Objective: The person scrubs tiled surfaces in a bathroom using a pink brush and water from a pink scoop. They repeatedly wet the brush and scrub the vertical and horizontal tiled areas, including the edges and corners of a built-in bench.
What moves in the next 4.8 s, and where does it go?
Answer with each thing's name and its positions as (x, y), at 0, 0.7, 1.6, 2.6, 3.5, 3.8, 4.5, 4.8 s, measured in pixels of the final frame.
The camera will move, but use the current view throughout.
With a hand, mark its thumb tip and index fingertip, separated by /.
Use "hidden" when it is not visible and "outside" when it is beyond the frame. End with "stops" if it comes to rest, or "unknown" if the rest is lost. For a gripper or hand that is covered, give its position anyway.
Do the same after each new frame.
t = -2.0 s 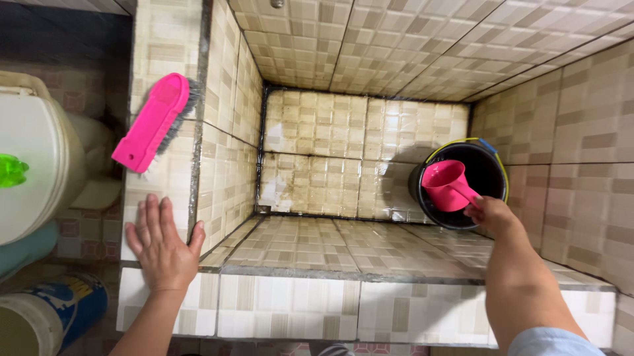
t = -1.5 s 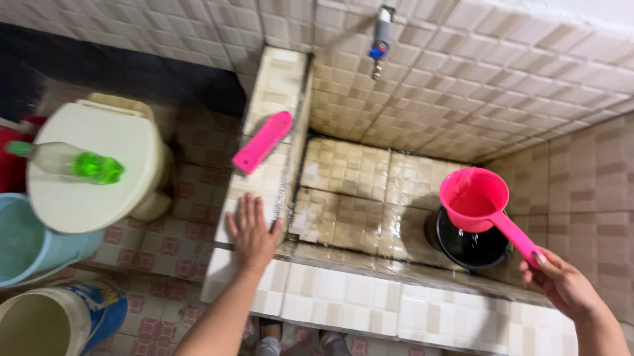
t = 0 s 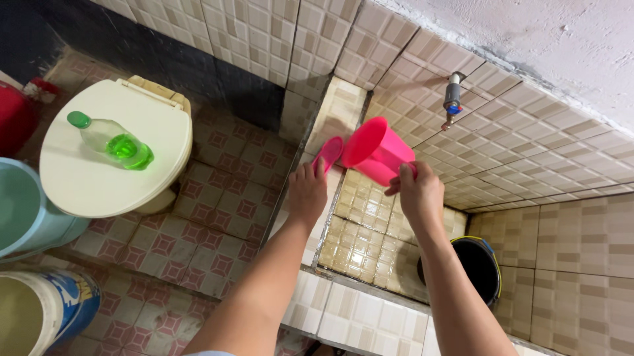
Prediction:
pink scrub brush: (328, 156) (343, 103) (343, 80) (324, 132) (297, 221) (294, 235) (311, 214) (296, 225)
pink water scoop: (379, 153) (390, 179) (396, 180) (377, 172) (362, 197) (350, 206) (393, 194) (476, 251)
left hand: (325, 176)/(319, 158) (340, 125)/(340, 104) (338, 100)/(340, 79) (315, 155)/(319, 131) (284, 243)/(293, 222) (283, 258)/(288, 238) (301, 236)/(304, 212) (292, 248)/(291, 223)
right hand: (404, 165)/(400, 170) (435, 199)/(425, 195) (448, 210)/(434, 206) (407, 208)/(406, 202) (371, 259)/(375, 251) (361, 278)/(365, 268) (414, 280)/(418, 271) (525, 298)/(518, 293)

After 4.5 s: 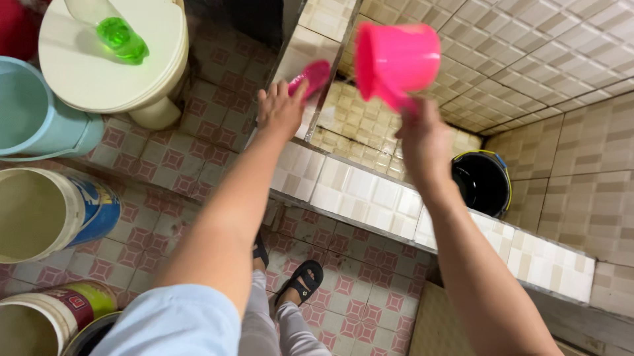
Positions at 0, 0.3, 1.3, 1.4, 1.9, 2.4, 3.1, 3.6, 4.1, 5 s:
pink scrub brush: (309, 80) (294, 91) (313, 90) (322, 96) (339, 42) (309, 50) (317, 92) (283, 120) (314, 89) (305, 30)
pink water scoop: (396, 64) (480, 147) (462, 185) stops
left hand: (299, 104)/(302, 78) (289, 116)/(289, 90) (298, 86)/(312, 94) (313, 100)/(327, 100) (288, 104)/(273, 98) (279, 122)/(272, 110) (306, 169)/(310, 146) (233, 102)/(231, 98) (285, 105)/(273, 103) (273, 115)/(265, 114)
right hand: (409, 112)/(413, 105) (525, 169)/(518, 168) (367, 116)/(358, 120) (353, 94)/(335, 107) (329, 61)/(345, 26) (311, 72)/(307, 39) (319, 109)/(322, 81) (296, 134)/(278, 113) (317, 106)/(311, 80) (307, 46)/(304, 22)

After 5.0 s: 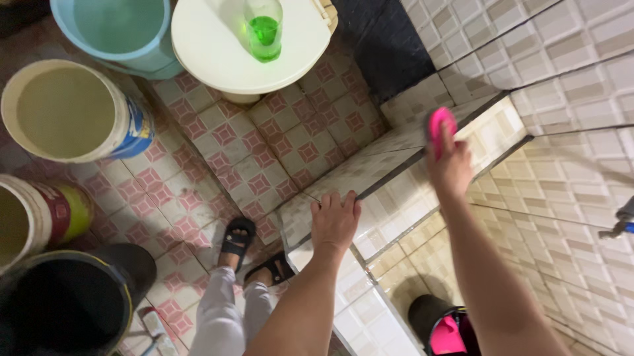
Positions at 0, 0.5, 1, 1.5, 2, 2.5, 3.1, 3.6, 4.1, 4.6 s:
pink scrub brush: (440, 132) (449, 109) (356, 165) (370, 152) (402, 132) (430, 113) (418, 119) (406, 125) (402, 137) (457, 101)
left hand: (358, 204)/(350, 191) (352, 211)/(342, 205) (356, 202)/(344, 195) (359, 196)/(345, 187) (358, 194)/(344, 184) (365, 195)/(350, 185) (378, 180)/(367, 173) (386, 123)/(385, 139) (402, 145)/(401, 129) (456, 105)/(452, 100)
right hand: (429, 146)/(445, 124) (448, 124)/(454, 94) (361, 171)/(369, 160) (374, 151)/(384, 143) (409, 137)/(423, 125) (427, 117)/(445, 111) (387, 145)/(393, 140) (400, 155)/(415, 139) (436, 159)/(456, 187) (438, 160)/(458, 189)

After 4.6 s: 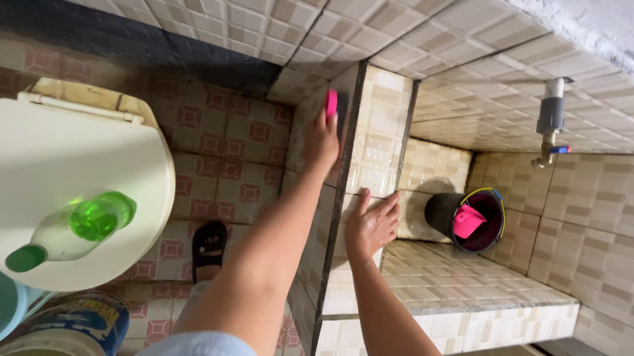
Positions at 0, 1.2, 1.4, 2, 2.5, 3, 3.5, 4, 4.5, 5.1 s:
pink scrub brush: (332, 109) (310, 134) (301, 174) (309, 143) (315, 128) (319, 109) (329, 103) (326, 112) (315, 124) (307, 132)
left hand: (335, 117)/(328, 108) (310, 146)/(305, 137) (301, 184)/(295, 173) (308, 161)/(300, 150) (316, 148)/(305, 133) (326, 123)/(311, 110) (334, 117)/(321, 102) (330, 125)/(316, 110) (320, 137)/(309, 128) (310, 142)/(298, 130)

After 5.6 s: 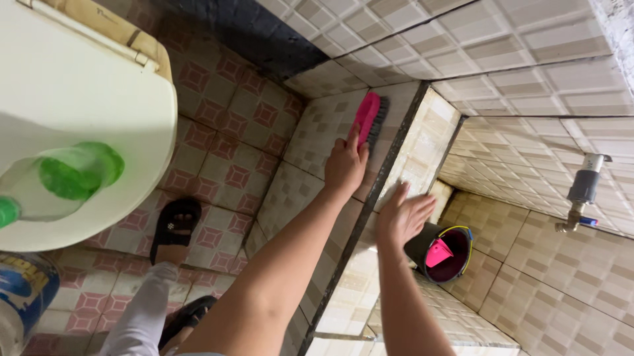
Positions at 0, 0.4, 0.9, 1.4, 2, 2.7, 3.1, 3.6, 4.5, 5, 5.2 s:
pink scrub brush: (369, 119) (370, 120) (356, 144) (370, 130) (369, 110) (331, 120) (342, 124) (335, 125) (311, 122) (300, 124) (308, 127)
left hand: (367, 145)/(356, 124) (368, 142)/(356, 123) (355, 165)/(344, 145) (362, 159)/(354, 136) (363, 137)/(356, 116) (334, 133)/(324, 118) (337, 145)/(329, 132) (334, 144)/(325, 130) (312, 132)/(304, 123) (303, 129)/(294, 125) (310, 135)/(302, 127)
right hand: (406, 182)/(438, 195) (412, 133)/(444, 142) (416, 99)/(449, 107) (407, 163)/(431, 159) (397, 158)/(430, 153) (399, 158)/(432, 153) (398, 158)/(432, 152) (400, 156)/(433, 151) (404, 152)/(437, 146) stops

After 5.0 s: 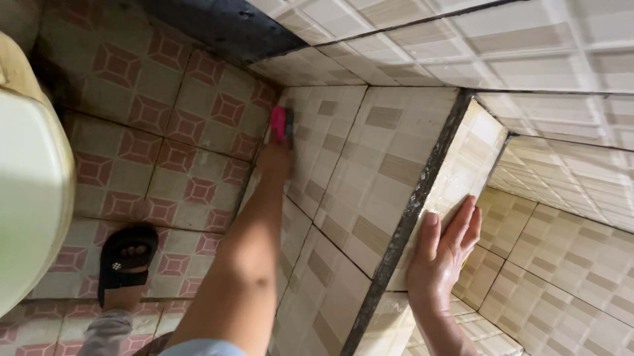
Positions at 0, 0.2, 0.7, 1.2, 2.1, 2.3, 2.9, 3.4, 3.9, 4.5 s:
pink scrub brush: (282, 127) (293, 132) (292, 119) (278, 151) (333, 181) (358, 172) (360, 209) (346, 231) (336, 195) (385, 152)
left hand: (287, 135)/(275, 128) (295, 144)/(285, 131) (293, 129)/(282, 119) (280, 160)/(269, 151) (332, 214)/(316, 189) (357, 203)/(340, 180) (356, 245)/(341, 221) (341, 266)/(326, 239) (336, 223)/(322, 198) (375, 189)/(363, 166)
right hand: (435, 214)/(475, 198) (434, 213)/(475, 197) (432, 213)/(473, 196) (425, 211)/(469, 195) (425, 203)/(474, 190) (422, 205)/(470, 192) (423, 205)/(469, 192) (425, 203)/(470, 191) (430, 204)/(475, 191) (437, 204)/(478, 191)

